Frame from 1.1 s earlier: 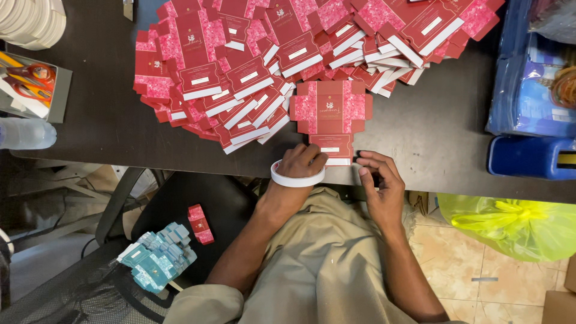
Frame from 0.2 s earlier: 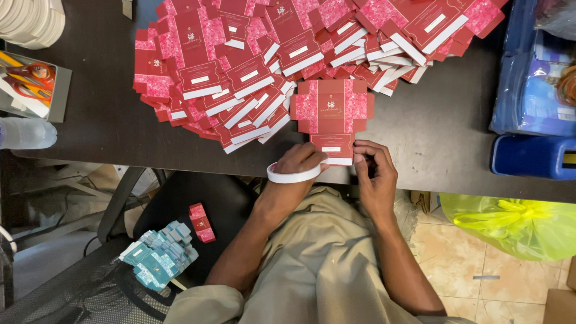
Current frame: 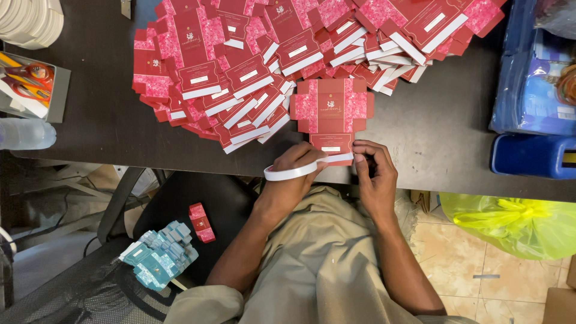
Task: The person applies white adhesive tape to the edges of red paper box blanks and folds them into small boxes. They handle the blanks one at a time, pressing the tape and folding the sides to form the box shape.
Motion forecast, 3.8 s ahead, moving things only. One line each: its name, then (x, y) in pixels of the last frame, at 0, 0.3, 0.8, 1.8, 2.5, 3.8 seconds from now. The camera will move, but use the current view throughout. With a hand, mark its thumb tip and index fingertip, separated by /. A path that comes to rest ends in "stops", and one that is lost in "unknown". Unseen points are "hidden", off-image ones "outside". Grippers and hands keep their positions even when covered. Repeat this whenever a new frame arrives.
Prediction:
white adhesive tape roll: (291, 171) (296, 175) (297, 178) (283, 172) (269, 166) (269, 168)
left hand: (326, 163)/(326, 158) (327, 165)/(326, 159) (326, 167)/(325, 161) (321, 166)/(316, 155) (299, 158)/(308, 151) (301, 158)/(309, 149)

